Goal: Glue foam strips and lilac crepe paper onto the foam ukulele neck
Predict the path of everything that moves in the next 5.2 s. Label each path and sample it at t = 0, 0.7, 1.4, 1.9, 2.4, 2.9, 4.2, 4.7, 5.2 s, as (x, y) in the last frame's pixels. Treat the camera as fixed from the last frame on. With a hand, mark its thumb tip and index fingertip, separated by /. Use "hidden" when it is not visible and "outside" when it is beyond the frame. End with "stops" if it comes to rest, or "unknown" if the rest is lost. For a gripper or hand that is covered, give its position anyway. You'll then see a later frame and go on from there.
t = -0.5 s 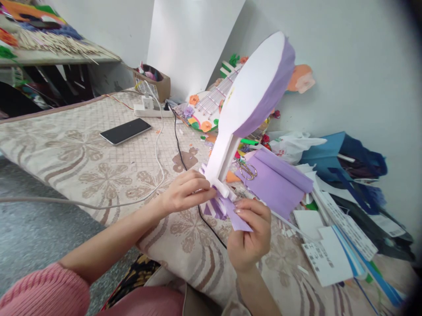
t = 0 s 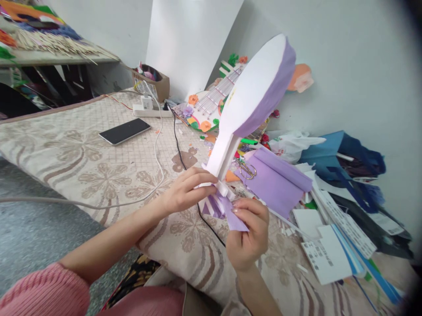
lilac crepe paper strip: (233, 218) (236, 217) (238, 207) (236, 191) (228, 188) (231, 203) (237, 184) stops
left hand: (211, 192)/(216, 191) (213, 193)/(214, 195) (214, 195)/(215, 196) (214, 198)/(216, 199) (213, 198)/(214, 200) (214, 196)/(213, 198) (213, 192)/(218, 187) (217, 201)/(224, 190) (217, 199)/(223, 192)
right hand: (240, 214)/(233, 213) (240, 215)/(236, 213) (243, 208)/(242, 206) (240, 194)/(239, 197) (231, 190)/(239, 173) (231, 202)/(238, 182) (229, 190)/(228, 186) stops

